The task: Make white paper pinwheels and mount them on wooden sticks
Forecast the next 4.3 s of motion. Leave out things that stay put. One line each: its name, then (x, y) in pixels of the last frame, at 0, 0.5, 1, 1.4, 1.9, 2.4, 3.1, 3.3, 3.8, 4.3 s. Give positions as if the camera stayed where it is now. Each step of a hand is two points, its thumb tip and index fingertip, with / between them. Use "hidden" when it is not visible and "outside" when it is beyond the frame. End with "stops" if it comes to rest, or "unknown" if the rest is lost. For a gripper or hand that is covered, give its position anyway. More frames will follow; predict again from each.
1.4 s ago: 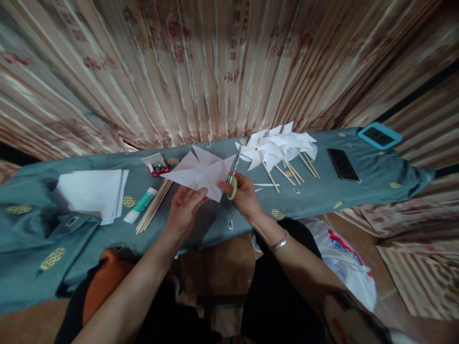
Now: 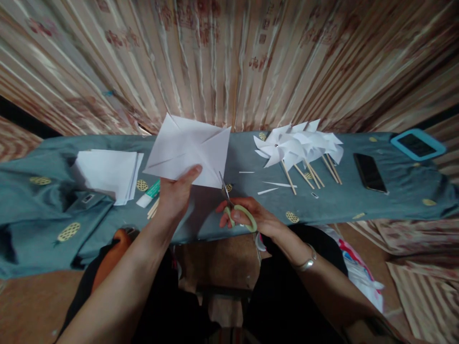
white paper square with diagonal slits: (190, 152) (193, 153) (193, 151) (191, 152) (190, 152) (190, 151) (195, 156) (196, 156) (204, 160) (202, 160)
left hand: (206, 163)/(188, 145) (208, 165)/(191, 150) (209, 166)/(192, 150) (207, 165)/(188, 148) (204, 166)/(186, 150) (203, 167)/(189, 153) (207, 171)/(197, 162) (208, 171)/(198, 162) (213, 177)/(205, 170) (213, 177)/(205, 172)
right hand: (229, 214)/(219, 214) (228, 212)/(220, 214) (225, 212)/(220, 215) (223, 218)/(219, 214) (219, 221)/(220, 215) stops

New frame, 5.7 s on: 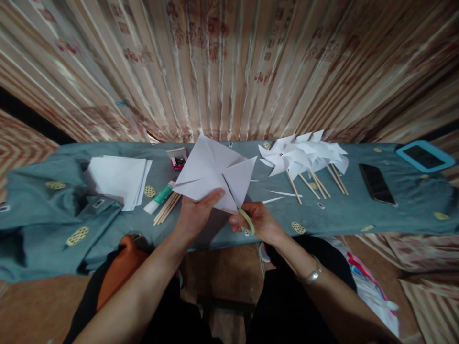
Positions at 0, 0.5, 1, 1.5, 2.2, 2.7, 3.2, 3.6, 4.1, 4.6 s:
white paper square with diagonal slits: (215, 171) (209, 168) (199, 177) (217, 192) (219, 192) stops
green-handled scissors: (239, 208) (235, 211) (256, 196) (261, 187) (269, 190) stops
green and white glue stick: (162, 196) (162, 196) (162, 196) (162, 196) (162, 196) (162, 196) (162, 196) (164, 195) (161, 190) (219, 206)
white glue stick cap: (151, 207) (151, 207) (151, 207) (151, 207) (151, 207) (151, 207) (151, 207) (149, 206) (145, 205) (203, 215)
left hand: (223, 190)/(216, 184) (217, 184)/(209, 176) (208, 188)/(199, 178) (218, 201)/(211, 192) (220, 213)/(222, 198) (221, 216)/(222, 198) (220, 213)/(222, 194) (157, 202)/(153, 190) (159, 202)/(158, 198) (214, 218)/(215, 207)
right hand: (225, 221)/(231, 225) (226, 228)/(228, 226) (257, 206)/(263, 189) (264, 193)/(265, 189) (228, 192)/(233, 178) (251, 191)/(250, 176) (241, 192)/(237, 181) (233, 194)/(229, 183) (228, 195)/(223, 186) (220, 201)/(218, 200)

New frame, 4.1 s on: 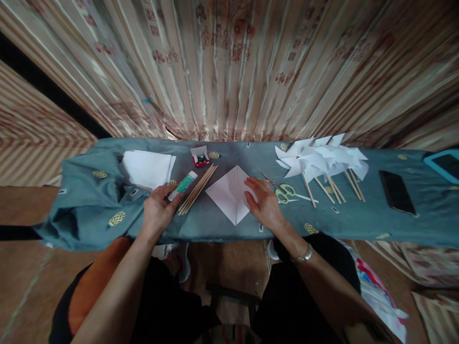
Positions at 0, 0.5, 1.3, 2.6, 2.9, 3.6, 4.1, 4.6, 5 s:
green and white glue stick: (184, 183) (239, 202) (261, 183) (248, 183) (245, 182) (242, 185) (243, 187) (245, 189) (246, 190)
white glue stick cap: (172, 196) (224, 209) (188, 182) stops
left hand: (185, 194)/(182, 190) (236, 212)/(234, 202) (198, 183)/(197, 171) (242, 217)/(245, 203) stops
right hand: (246, 193)/(242, 184) (243, 197)/(239, 196) (260, 178)/(257, 183) (238, 188)/(244, 188) (235, 187)/(242, 188) (233, 190)/(238, 187) (234, 193)/(236, 189) (236, 195)/(237, 190) (238, 196)/(238, 190)

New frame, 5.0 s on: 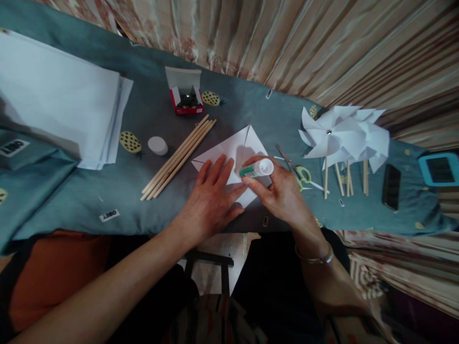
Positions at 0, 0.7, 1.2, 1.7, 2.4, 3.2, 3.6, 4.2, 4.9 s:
green and white glue stick: (256, 169) (258, 167) (258, 167) (268, 162) (281, 155) (268, 172) (262, 174) (264, 176) (243, 186)
white glue stick cap: (158, 145) (158, 145) (158, 145) (158, 145) (158, 145) (222, 169) (226, 172) (231, 176) (217, 193)
left hand: (240, 207)/(247, 185) (240, 207)/(247, 186) (240, 207)/(246, 186) (239, 207)/(246, 187) (171, 150)/(158, 113) (232, 182)/(223, 161) (233, 187)/(227, 165) (239, 191)/(230, 168) (235, 199)/(229, 180)

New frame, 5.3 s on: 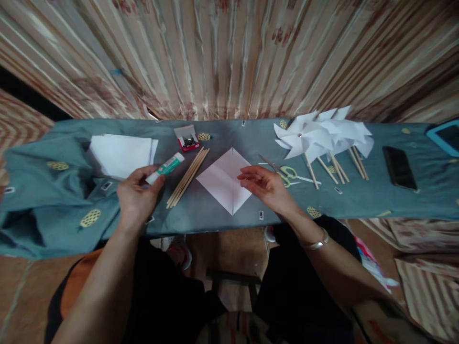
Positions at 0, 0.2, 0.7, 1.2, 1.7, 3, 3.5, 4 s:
green and white glue stick: (190, 177) (172, 172) stops
white glue stick cap: (175, 186) (159, 183) stops
right hand: (240, 183)/(239, 174) (247, 185)/(242, 180) (246, 200)/(237, 192) (240, 209)/(237, 191) (233, 198)/(233, 191) (236, 190)/(235, 191) (240, 194)/(229, 186) (239, 195)/(228, 187)

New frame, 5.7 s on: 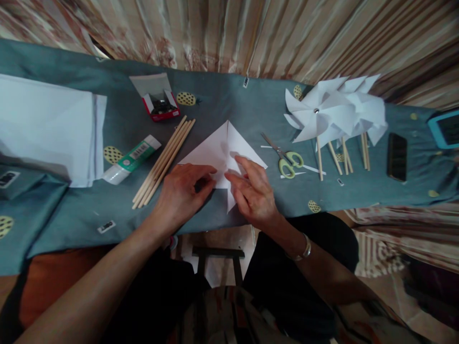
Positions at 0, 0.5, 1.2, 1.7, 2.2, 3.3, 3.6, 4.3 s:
white paper square with diagonal slits: (225, 163) (225, 163) (225, 164) (223, 161) (225, 163) (223, 173) (226, 180) (225, 182)
left hand: (213, 180)/(217, 175) (215, 180)/(218, 180) (215, 178)/(217, 179) (218, 182)/(219, 178) (217, 187)/(219, 181) (221, 210)/(222, 211) (220, 216)/(220, 216) (197, 217)/(198, 208)
right hand: (237, 186)/(222, 178) (237, 186)/(220, 176) (235, 182)/(221, 172) (225, 178)/(213, 163) (240, 175)/(227, 156) (262, 190)/(246, 180) (252, 208)/(240, 199) (243, 207)/(240, 207)

